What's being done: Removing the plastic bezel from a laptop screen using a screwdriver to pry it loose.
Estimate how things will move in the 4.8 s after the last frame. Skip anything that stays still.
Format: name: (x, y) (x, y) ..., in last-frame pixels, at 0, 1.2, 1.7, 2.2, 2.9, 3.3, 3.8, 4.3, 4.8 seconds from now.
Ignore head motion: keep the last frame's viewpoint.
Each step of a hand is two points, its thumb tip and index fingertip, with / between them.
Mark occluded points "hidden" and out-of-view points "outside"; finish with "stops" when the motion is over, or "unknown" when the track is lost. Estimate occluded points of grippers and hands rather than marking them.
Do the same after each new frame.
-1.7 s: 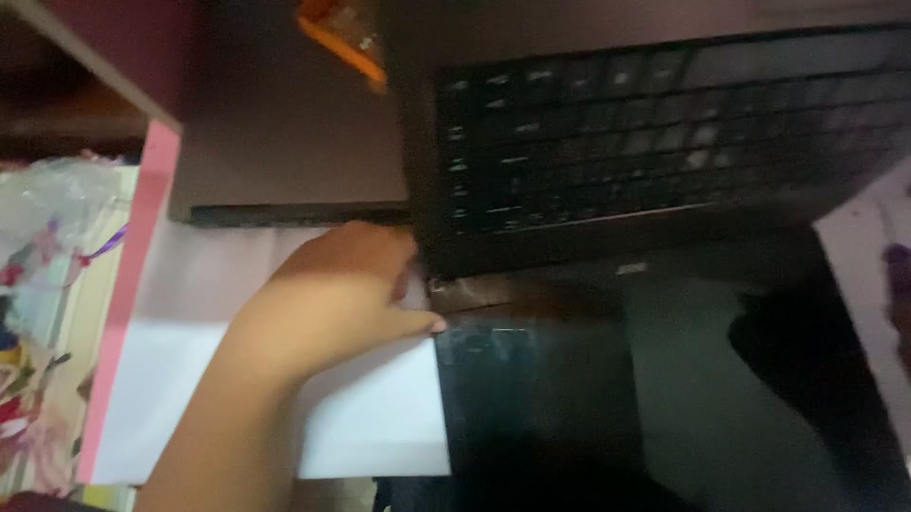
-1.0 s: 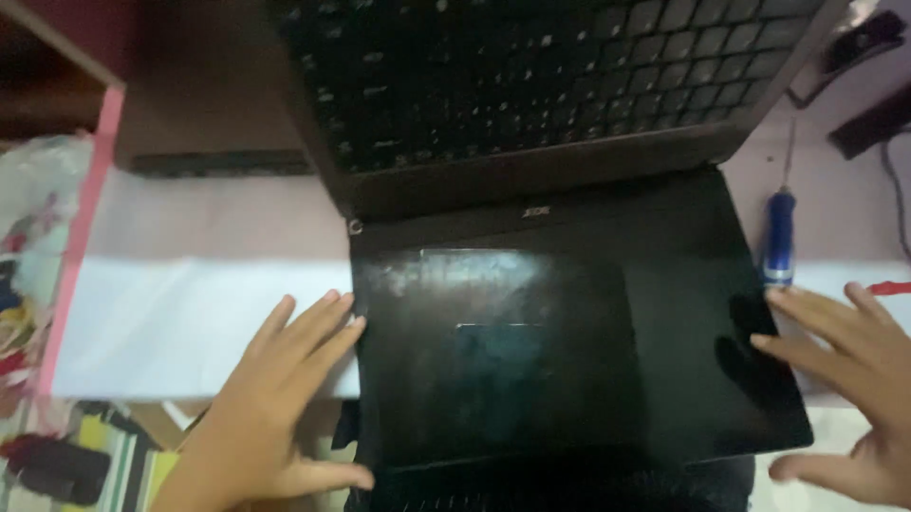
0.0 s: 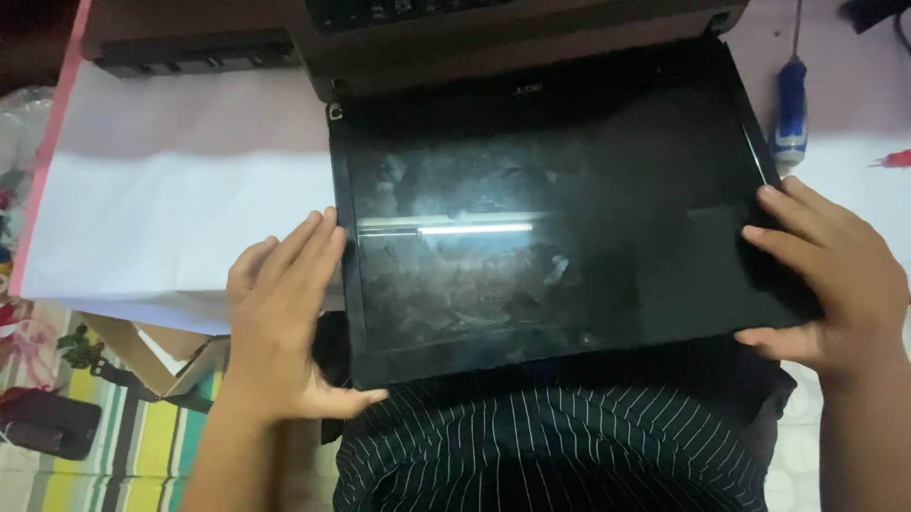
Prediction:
open Acer laptop: (548, 164) (559, 149) (564, 154) (563, 158) (535, 73) (548, 51) (554, 54) (543, 57) (543, 63)
left hand: (392, 392)/(339, 235) (421, 374)/(401, 357) (488, 383)/(490, 367) (528, 359)/(521, 371) (520, 364)/(506, 352) (503, 358)/(489, 327) (324, 219)/(278, 177) (349, 188)/(326, 160) (350, 185)/(326, 159)
right hand: (736, 341)/(755, 230) (691, 327)/(687, 342) (724, 336)/(680, 339) (706, 338)/(675, 350) (630, 360)/(641, 340) (820, 295)/(802, 281) (759, 114)/(773, 103) (731, 83)/(750, 74) (733, 79)/(770, 66)

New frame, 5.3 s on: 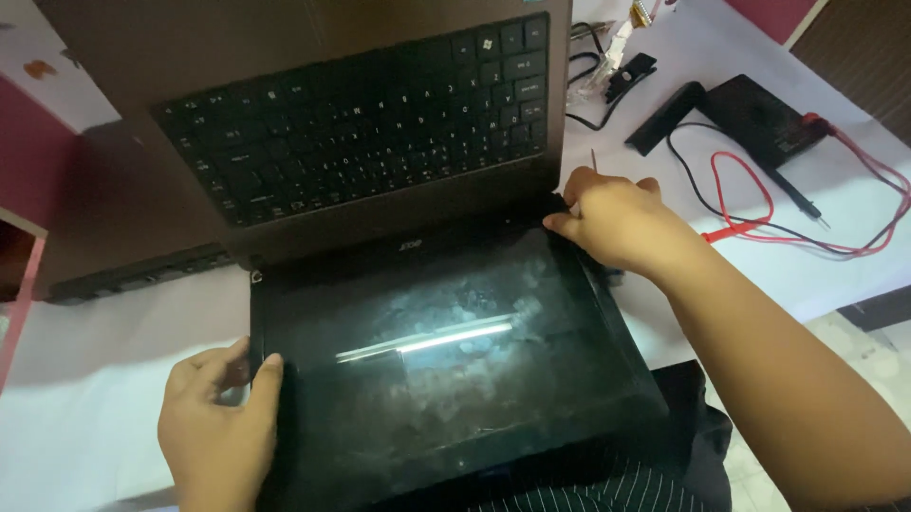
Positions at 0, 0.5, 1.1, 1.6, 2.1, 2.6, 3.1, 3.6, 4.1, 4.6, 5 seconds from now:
blue-handled screwdriver: hidden (633, 207) (637, 197) (637, 197) (637, 197) (637, 197) (637, 197) (640, 192) (678, 300) (887, 316) (591, 447)
metal screwdriver shaft: (594, 159) (594, 159) (594, 159) (594, 159) (594, 159) (594, 159) (594, 159) (617, 144) (570, 292) (214, 377) (424, 371)
left hand: (271, 363)/(251, 342) (495, 493)/(458, 383) (492, 485)/(460, 379) (500, 477)/(464, 375) (499, 475)/(465, 376) (504, 478)/(466, 376) (503, 480)/(467, 377) (502, 480)/(460, 375) (505, 430)/(471, 346) (220, 393)/(269, 404) (402, 380)/(421, 372)
right hand: (548, 218)/(573, 209) (595, 218)/(603, 210) (604, 295)/(587, 283) (611, 312)/(583, 277) (578, 263)/(584, 246) (583, 256)/(601, 255) (577, 255)/(592, 246) (614, 204)/(677, 180) (692, 323)/(687, 326) (625, 428)/(621, 390) (552, 461)/(588, 418)

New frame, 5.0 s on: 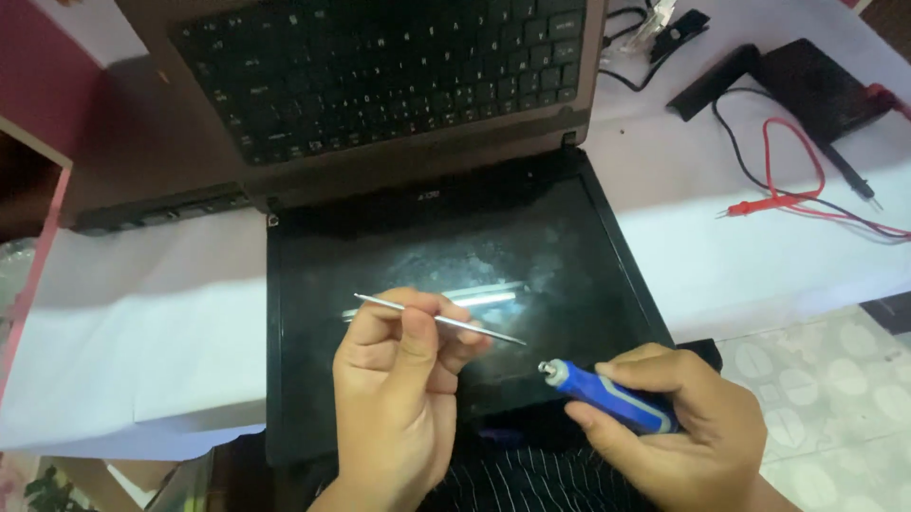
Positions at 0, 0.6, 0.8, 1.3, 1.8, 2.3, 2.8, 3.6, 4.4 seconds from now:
blue-handled screwdriver: (609, 397) (592, 401) (587, 398) (573, 407) (575, 399) (545, 406) (576, 401) (606, 378) (835, 238)
metal screwdriver shaft: (440, 319) (443, 348) (433, 343) (448, 350) (460, 341) (481, 377) (457, 340) (532, 338) (707, 242)
left hand: (420, 314)/(439, 310) (433, 347)/(449, 338) (419, 339)/(434, 330) (450, 344)/(463, 346) (456, 336)/(473, 339) (351, 272)/(366, 354) (404, 323)/(464, 327) (482, 335)/(515, 308) (648, 313)/(630, 255)
right hand: (564, 413)/(606, 373) (555, 411)/(597, 382) (549, 407)/(591, 378) (550, 419)/(571, 392) (554, 415)/(582, 396) (526, 418)/(559, 392) (557, 415)/(576, 399) (595, 397)/(605, 364) (857, 223)/(858, 232)

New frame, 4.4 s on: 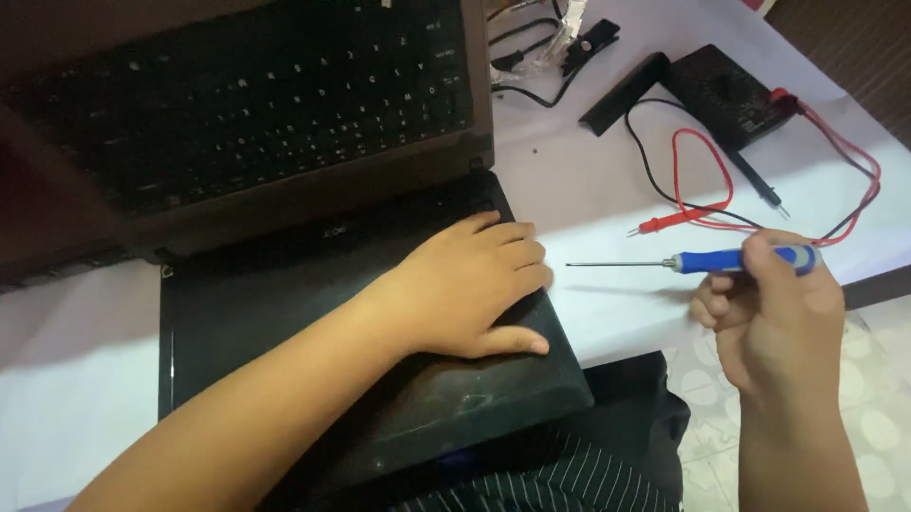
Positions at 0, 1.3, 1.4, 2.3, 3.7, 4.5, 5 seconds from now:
open Acer laptop: (330, 225) (333, 217) (336, 216) (338, 220) (328, 246) (318, 270) (313, 290)
black plastic screen bezel: (379, 461) (390, 420) (391, 419) (389, 424) (374, 479) (438, 434) (407, 445)
blue-handled screwdriver: (726, 260) (696, 244) (697, 244) (690, 348) (743, 423) (574, 487) (593, 489)
metal screwdriver shaft: (615, 265) (594, 271) (595, 272) (605, 365) (639, 384) (497, 392) (501, 396)
left hand: (547, 351)/(534, 286) (518, 271)/(530, 267) (522, 273)/(525, 271) (531, 280)/(536, 255) (542, 295)/(540, 278) (403, 462)/(412, 340) (368, 508)/(329, 425)
right hand: (750, 240)/(751, 249) (714, 215)/(705, 236) (715, 215)/(705, 240) (690, 361)/(671, 345) (751, 433)/(718, 419) outside/(568, 508) (560, 509)/(563, 500)

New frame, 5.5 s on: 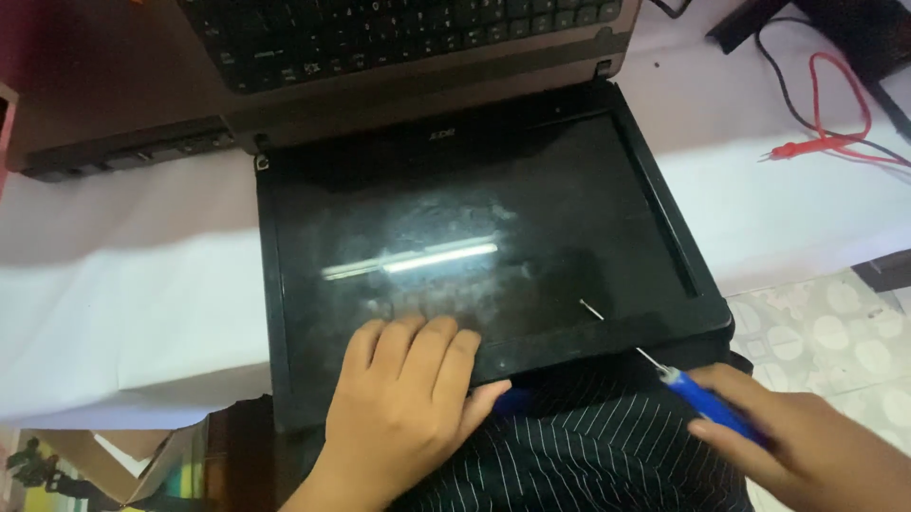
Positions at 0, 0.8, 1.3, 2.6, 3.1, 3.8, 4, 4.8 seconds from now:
open Acer laptop: (448, 178) (445, 179) (444, 183) (438, 189) (436, 187) (421, 184) (418, 188) (428, 188)
black plastic screen bezel: (501, 361) (495, 367) (492, 367) (497, 361) (521, 347) (528, 354) (511, 361) (512, 356)
blue-handled screwdriver: (709, 404) (649, 404) (626, 409) (595, 409) (646, 407) (643, 398) (624, 405) (651, 490)
metal screwdriver shaft: (604, 320) (573, 319) (566, 319) (562, 310) (565, 306) (584, 303) (583, 306) (562, 435)
left hand: (513, 379)/(468, 341) (540, 382)/(441, 365) (536, 379)/(447, 358) (463, 404)/(411, 299) (464, 391)/(412, 296) (372, 422)/(322, 394) (375, 426)/(318, 394) (407, 415)/(338, 394)
right hand: (693, 437)/(685, 386) (629, 427)/(627, 391) (603, 430)/(603, 405) (567, 437)/(572, 441) (618, 419)/(623, 447) (631, 419)/(619, 419) (602, 423)/(597, 437) outside/(629, 464)

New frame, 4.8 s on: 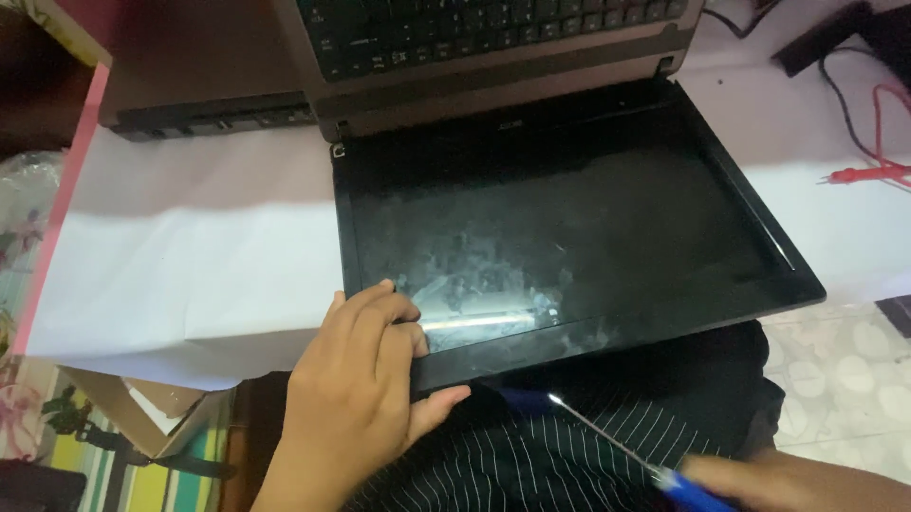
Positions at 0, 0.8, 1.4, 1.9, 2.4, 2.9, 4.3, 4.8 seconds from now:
open Acer laptop: (520, 168) (518, 164) (497, 168) (485, 170) (474, 165) (452, 147) (479, 125) (478, 125)
black plastic screen bezel: (584, 337) (586, 334) (556, 341) (569, 338) (542, 343) (522, 345) (539, 346) (542, 346)
blue-handled screwdriver: (692, 494) (623, 456) (479, 431) (461, 435) (399, 446) (399, 434) (487, 275) (390, 248)
metal screwdriver shaft: (601, 432) (563, 390) (444, 326) (420, 332) (359, 345) (354, 338) (403, 299) (315, 268)
left hand: (476, 384)/(412, 357) (474, 382)/(409, 352) (369, 397)/(340, 328) (369, 397)/(326, 325) (348, 395)/(311, 321) (316, 378)/(316, 319) (330, 347)/(295, 327) (339, 323)/(313, 331)
right hand: outside/(667, 467) (600, 480)/(593, 486) (451, 450)/(463, 461) (436, 463)/(446, 475) (372, 465)/(379, 487) (377, 475)/(383, 479) (494, 299)/(494, 283) (395, 263)/(403, 237)

